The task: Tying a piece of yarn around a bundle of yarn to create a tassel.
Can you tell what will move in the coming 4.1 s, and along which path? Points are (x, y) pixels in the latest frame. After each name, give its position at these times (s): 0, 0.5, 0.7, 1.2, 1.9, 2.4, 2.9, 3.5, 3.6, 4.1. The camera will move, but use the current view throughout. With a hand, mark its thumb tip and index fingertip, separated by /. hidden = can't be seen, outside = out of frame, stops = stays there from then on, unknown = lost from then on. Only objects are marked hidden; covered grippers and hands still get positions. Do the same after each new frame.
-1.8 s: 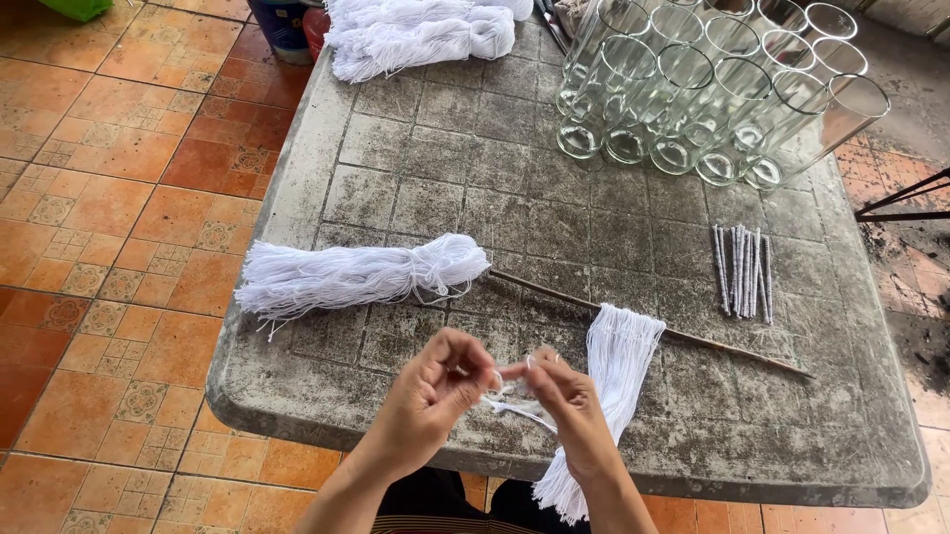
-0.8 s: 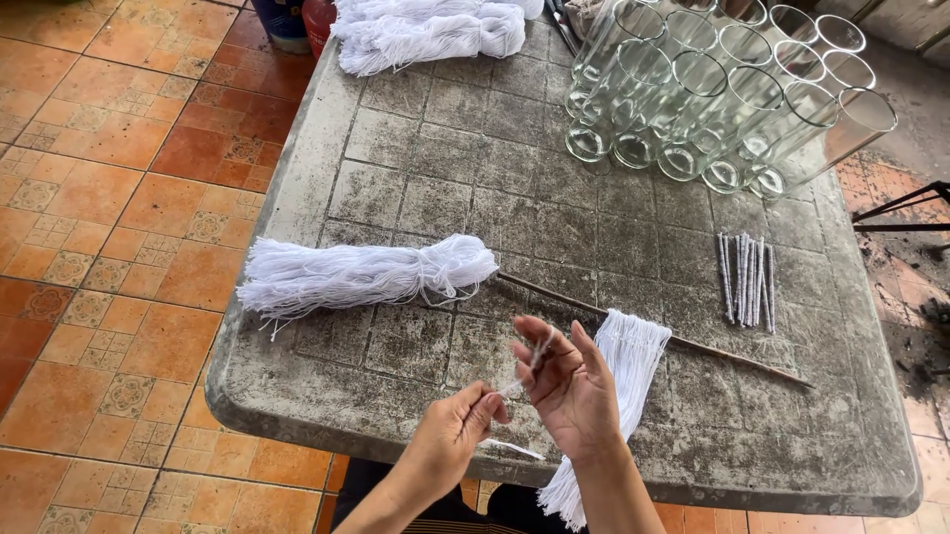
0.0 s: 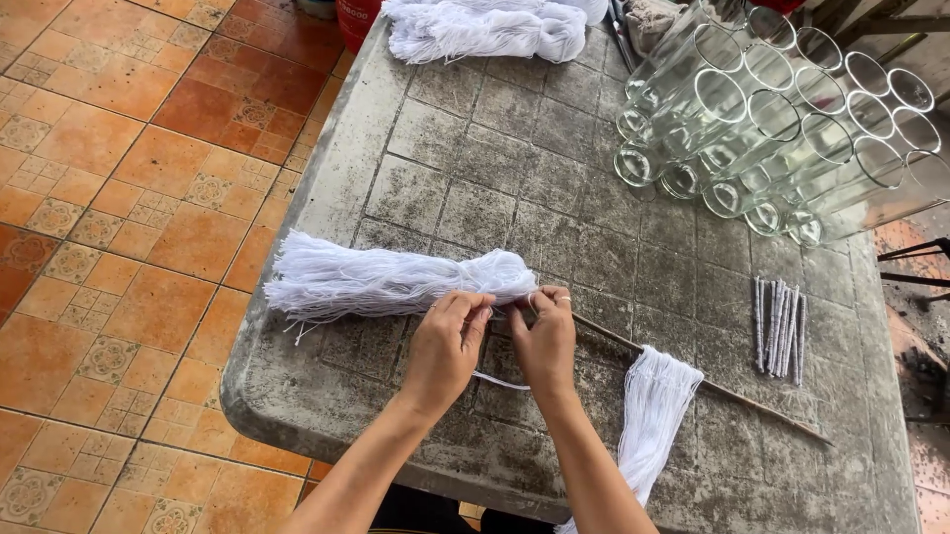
bunch of white yarn strands: (512, 363) (578, 479) (607, 387) (547, 387) (483, 383) (478, 381) (478, 379) (479, 379) (480, 382) (515, 394)
left hand: (484, 310)/(491, 306) (486, 306)/(494, 288) (558, 365)/(584, 347) (446, 378)/(442, 359) (450, 387)/(442, 379) (426, 389)/(421, 385) (448, 377)/(442, 372) (414, 364)/(409, 361) (414, 362)/(409, 359) (495, 395)/(488, 389)
right hand: (510, 309)/(519, 313) outside (582, 393)/(586, 406) (646, 380)/(652, 394) (474, 387)/(482, 386) (473, 385)/(484, 387) (472, 384)/(484, 386) (473, 385)/(482, 386) (473, 385)/(484, 385) (488, 406)/(488, 393)

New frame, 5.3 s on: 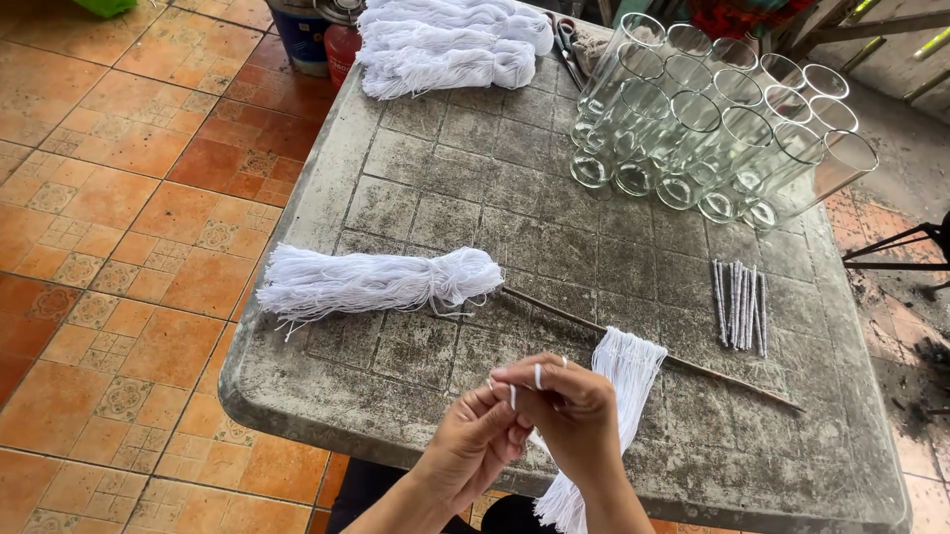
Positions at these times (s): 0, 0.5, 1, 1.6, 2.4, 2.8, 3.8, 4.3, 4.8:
bunch of white yarn strands: (517, 395) (511, 397) (528, 400) (527, 409) (513, 402) (518, 386) (506, 385) (525, 378) (533, 377)
left hand: (515, 407)/(519, 405) (511, 393)/(504, 374) (523, 400)/(519, 390) (521, 397)/(520, 387) (480, 369)/(479, 369) (501, 380)/(501, 388) (499, 364)/(502, 362) (505, 395)/(510, 410) (415, 348)/(417, 352)
right hand: (509, 390)/(503, 381) (523, 395)/(523, 391) (526, 394)/(539, 380) (529, 392)/(544, 385) (525, 387)/(520, 382) (512, 390)/(509, 382) (514, 383)/(516, 378) (570, 346)/(535, 325) (532, 327)/(530, 331)

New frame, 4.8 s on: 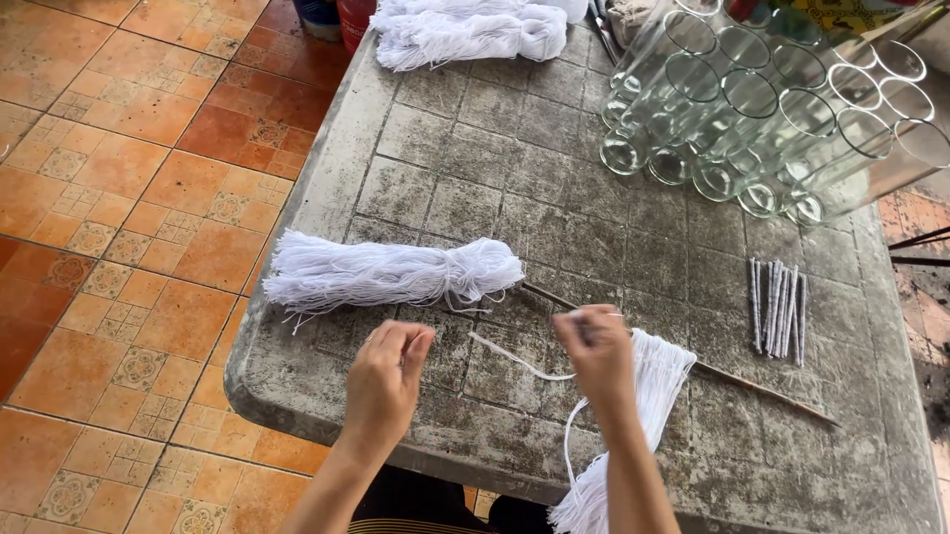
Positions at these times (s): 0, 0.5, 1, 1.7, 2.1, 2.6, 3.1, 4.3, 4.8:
bunch of white yarn strands: (557, 374) (518, 339) (543, 434) (610, 374) (490, 365) (476, 363) (470, 370) (525, 394) (536, 435)
left hand: (434, 342)/(436, 345) (468, 289)/(477, 282) (492, 301)/(516, 294) (391, 356)/(388, 342) (425, 361)/(418, 354) (399, 363)/(386, 364) (410, 378)/(402, 374) (500, 423)/(507, 421) (532, 419)/(529, 414)
right hand: (559, 321)/(555, 324) (505, 323)/(509, 322) (569, 416)/(578, 427) (613, 346)/(618, 346) (454, 376)/(451, 355) (442, 368)/(450, 368) (425, 387)/(432, 358) (508, 389)/(506, 371) (540, 432)/(540, 412)

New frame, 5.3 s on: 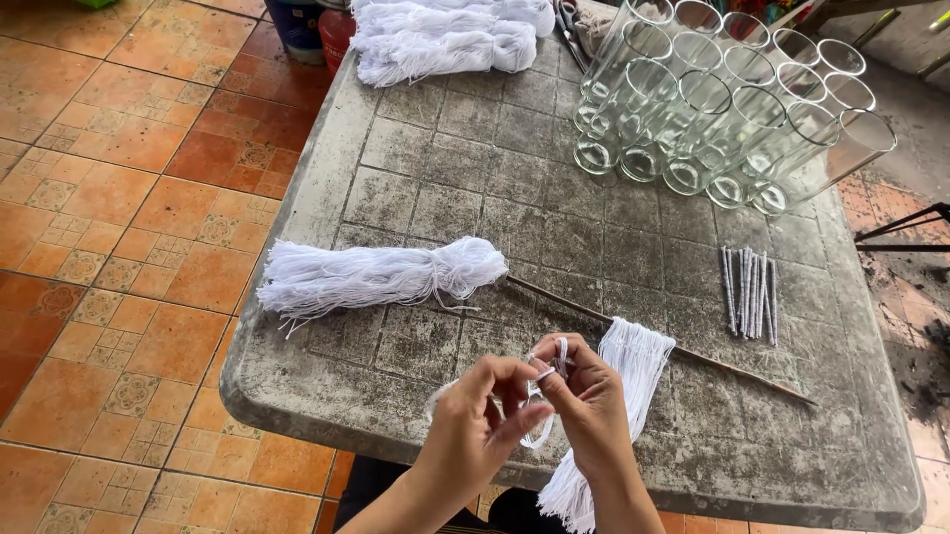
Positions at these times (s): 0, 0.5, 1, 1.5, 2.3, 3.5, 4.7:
bunch of white yarn strands: (540, 389) (529, 407) (529, 408) (525, 408) (533, 420) (502, 350) (546, 353)
left hand: (547, 412)/(534, 399) (516, 386)/(514, 381) (517, 381)/(523, 374) (514, 376)/(511, 383) (482, 355)/(491, 363) (470, 340)/(463, 358) (498, 308)/(531, 309)
right hand: (536, 365)/(539, 362) (532, 382)/(535, 380) (529, 388)/(530, 387) (526, 373)/(536, 386) (526, 380)/(515, 374) (515, 295)/(513, 293) (529, 369)/(535, 375)

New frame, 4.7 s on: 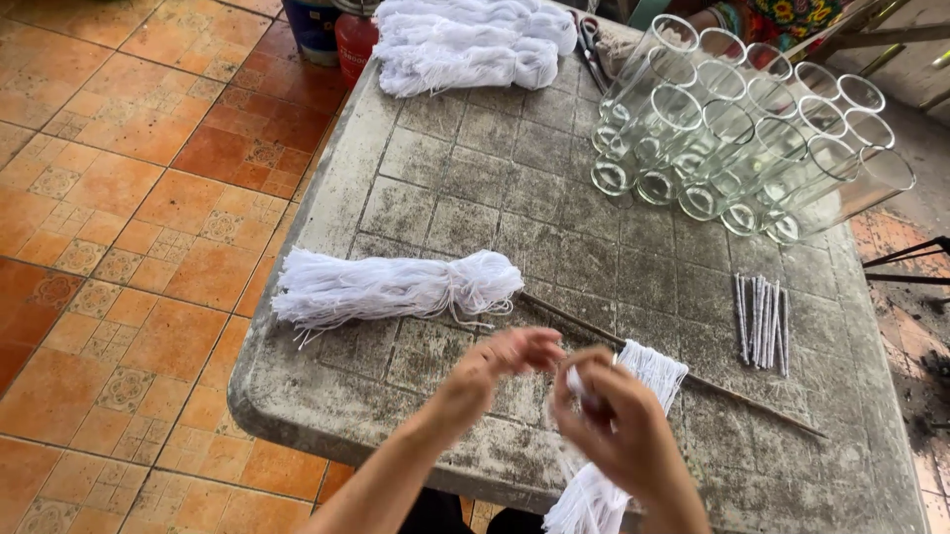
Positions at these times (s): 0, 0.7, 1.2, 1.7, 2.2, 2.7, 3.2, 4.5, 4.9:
bunch of white yarn strands: (573, 393) (500, 382) (486, 380) (476, 393) (530, 379) (531, 408) (533, 389) (555, 432) (548, 428)
left hand: (524, 343)/(555, 344) (380, 374)/(382, 364) (384, 395)/(372, 387) (355, 365)/(355, 366) (469, 415)/(488, 427) (513, 411)/(515, 401) (501, 415)/(497, 371) (580, 506)/(573, 508) (540, 412)/(538, 411)
right hand: (555, 409)/(561, 416) (483, 399)/(488, 383) (430, 362)/(416, 364) (396, 387)/(408, 385) (544, 370)/(553, 370) (505, 434)/(510, 423) (516, 399)/(518, 391) (559, 409)/(568, 402) (553, 425)/(557, 421)

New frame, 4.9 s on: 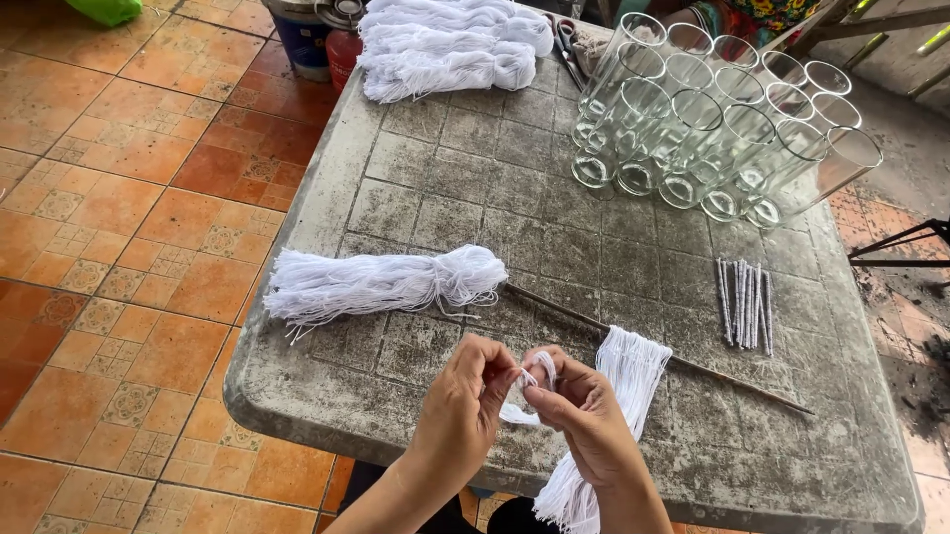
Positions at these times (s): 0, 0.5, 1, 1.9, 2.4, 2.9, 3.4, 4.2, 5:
bunch of white yarn strands: (522, 392) (520, 399) (514, 410) (515, 399) (516, 399) (539, 378) (521, 379) (506, 394) (531, 365)
left hand: (515, 377)/(512, 375) (517, 379)/(512, 382) (487, 365)/(489, 368) (515, 369)/(515, 377) (513, 368)/(511, 372) (534, 386)/(532, 381) (522, 385)/(519, 377) (459, 424)/(452, 421) (460, 408)/(441, 439)
right hand: (527, 389)/(532, 386) (532, 378)/(533, 385) (527, 386)/(524, 392) (517, 386)/(515, 380) (534, 376)/(539, 376) (556, 350)/(523, 338) (544, 354)/(506, 341) (554, 348)/(526, 348) (606, 322)/(583, 312)

